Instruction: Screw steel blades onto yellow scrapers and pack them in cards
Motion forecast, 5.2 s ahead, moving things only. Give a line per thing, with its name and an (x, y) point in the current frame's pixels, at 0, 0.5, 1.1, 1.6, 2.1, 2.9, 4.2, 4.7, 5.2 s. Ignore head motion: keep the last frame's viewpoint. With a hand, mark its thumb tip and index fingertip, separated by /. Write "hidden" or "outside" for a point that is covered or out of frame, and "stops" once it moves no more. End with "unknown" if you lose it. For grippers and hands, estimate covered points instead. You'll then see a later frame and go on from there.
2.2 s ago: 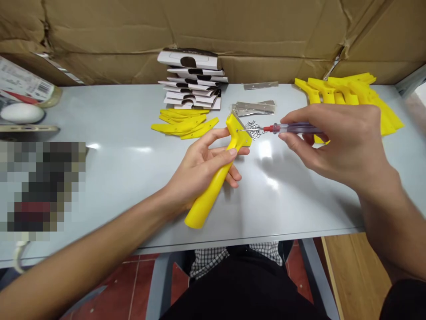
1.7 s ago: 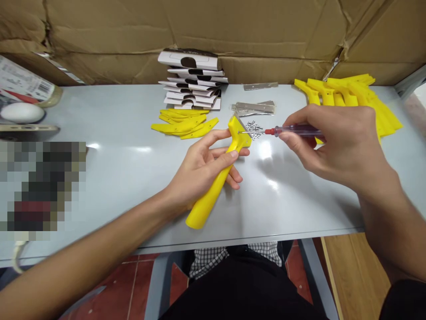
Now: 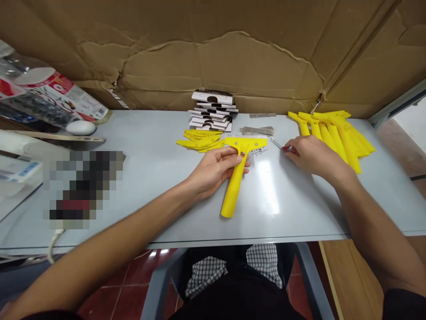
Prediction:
yellow scraper: (238, 172) (243, 175) (245, 174) (244, 167) (244, 170) (245, 170) (255, 158) (266, 148) (288, 129)
screwdriver with clear handle: (287, 149) (273, 156) (271, 161) (270, 165) (288, 161) (272, 156) hidden hidden (272, 172)
black and white packaging card: (212, 96) (212, 96) (212, 96) (212, 96) (212, 96) (212, 96) (212, 96) (208, 84) (240, 126)
left hand: (247, 157)/(244, 157) (250, 161)/(246, 153) (247, 161)/(231, 145) (246, 160)/(219, 128) (248, 163)/(219, 124) (249, 168)/(224, 128) (212, 100)/(196, 85) (209, 100)/(187, 72) (229, 132)/(224, 127)
right hand: (289, 152)/(286, 154) (264, 158)/(270, 161) (242, 186)/(244, 176) (265, 166)/(266, 161) (286, 161)/(285, 161) (274, 152)/(277, 151) (246, 177)/(254, 175) (255, 162)/(264, 163) (276, 137)/(278, 143)

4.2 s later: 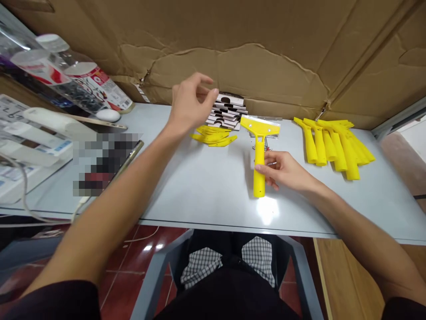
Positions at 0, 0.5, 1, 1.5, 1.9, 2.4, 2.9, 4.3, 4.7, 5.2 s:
yellow scraper: (260, 155) (271, 146) (293, 131) (297, 127) (282, 137) (291, 138) (288, 143) (275, 143) (261, 158) (244, 178)
black and white packaging card: (229, 100) (224, 88) (251, 125) (259, 155) (267, 160) (260, 156) (261, 157) (260, 168) (257, 161) (252, 155)
left hand: (226, 101)/(213, 87) (222, 101)/(206, 75) (239, 128)/(234, 125) (245, 156)/(250, 164) (262, 192)/(278, 198) (257, 183)/(275, 191) (257, 185)/(271, 193) (263, 170)/(258, 161) (261, 162)/(256, 151) (259, 157)/(249, 143)
right hand: (250, 170)/(257, 170) (260, 158)/(267, 161) (280, 136)/(282, 143) (288, 128)/(286, 136) (278, 139)/(275, 146) (276, 143)/(273, 151) (269, 147)/(272, 154) (294, 125)/(295, 124) (282, 137)/(283, 133) (266, 148)/(259, 147)

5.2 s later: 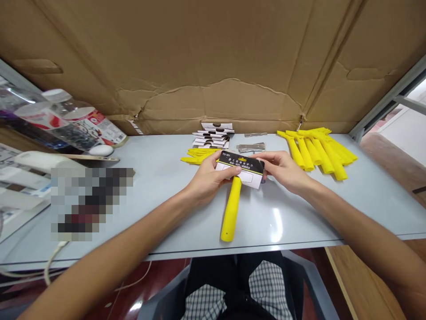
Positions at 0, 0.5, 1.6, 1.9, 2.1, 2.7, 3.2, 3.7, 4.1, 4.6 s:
yellow scraper: (235, 191) (237, 189) (245, 195) (248, 192) stops
screwdriver with clear handle: (259, 169) (259, 169) (260, 165) (266, 162) (271, 155) hidden hidden (276, 156) stops
black and white packaging card: (240, 168) (229, 157) (242, 167) stops
left hand: (246, 168)/(237, 157) (234, 156)/(218, 148) (240, 178)/(246, 168) (239, 176)/(247, 169) (240, 176)/(247, 169) (233, 160)/(235, 151) (217, 164)/(221, 158) (225, 196)/(223, 177) stops
right hand: (253, 159)/(247, 159) (233, 204)/(235, 170) (260, 169)/(256, 167) (269, 165)/(262, 162) (274, 160)/(268, 156) (261, 160)/(257, 154) (264, 172)/(258, 155) (258, 191)/(261, 171) (259, 191)/(261, 171) (246, 182)/(253, 175)

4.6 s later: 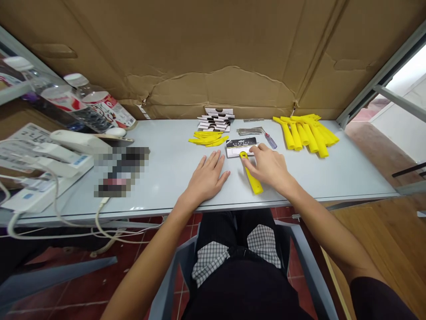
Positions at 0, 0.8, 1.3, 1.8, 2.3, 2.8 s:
yellow scraper: (248, 166) (266, 170) (352, 141) (256, 167) (183, 147) (173, 141)
black and white packaging card: (242, 148) (253, 150) (343, 121) (242, 142) (181, 126) (179, 126)
left hand: (228, 172)/(225, 157) (228, 172)/(224, 157) (227, 173)/(223, 159) (234, 160)/(242, 148) (174, 131)/(179, 133) (169, 133)/(178, 131)
right hand: (245, 157)/(250, 154) (261, 165)/(257, 156) (346, 131)/(347, 125) (249, 162)/(243, 154) (204, 161)/(207, 156) (237, 156)/(235, 154)

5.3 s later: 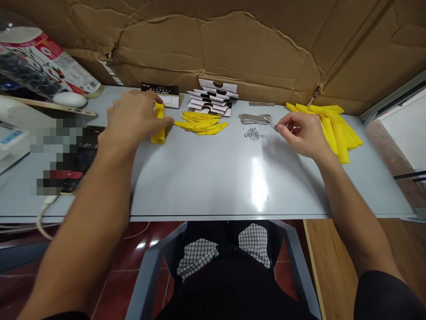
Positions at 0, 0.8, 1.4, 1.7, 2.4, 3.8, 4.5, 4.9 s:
yellow scraper: hidden (340, 139) (360, 109) (260, 154) (245, 176) stops
left hand: (171, 119)/(158, 102) (174, 108)/(165, 97) (211, 123)/(211, 121) (229, 132)/(229, 122) (234, 147)/(235, 141) (155, 82)/(175, 87) (197, 109)/(189, 118) (203, 133)/(202, 128)
right hand: (279, 129)/(279, 132) (332, 125)/(343, 129) (350, 97)/(361, 100) (243, 151)/(267, 135) (237, 166)/(255, 149) (316, 93)/(300, 106) (296, 110)/(302, 124) (270, 139)/(272, 145)

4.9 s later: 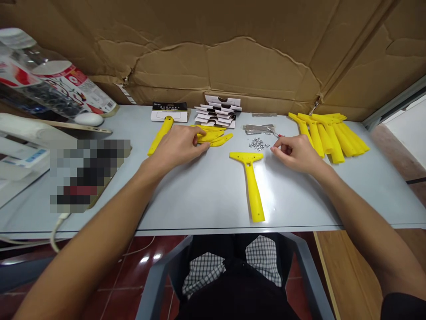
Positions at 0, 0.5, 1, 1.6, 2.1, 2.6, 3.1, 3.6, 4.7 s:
steel blade: hidden hidden (254, 129) (244, 126) (242, 148) (243, 148) (243, 141) (246, 146) (240, 146)
left hand: (209, 145)/(207, 140) (211, 143)/(212, 139) (212, 140)/(214, 140) (218, 143)/(221, 142) (234, 149)/(232, 149) (228, 146)/(228, 148) (227, 146)/(228, 149) (234, 161)/(234, 151) (234, 151)/(232, 150)
right hand: (274, 148)/(277, 153) (279, 135)/(276, 136) (256, 130)/(254, 129) (248, 129)/(247, 127) (247, 148)/(242, 146) (256, 150)/(256, 146) (262, 134)/(260, 137) (257, 151)/(262, 143) (248, 146)/(261, 142)

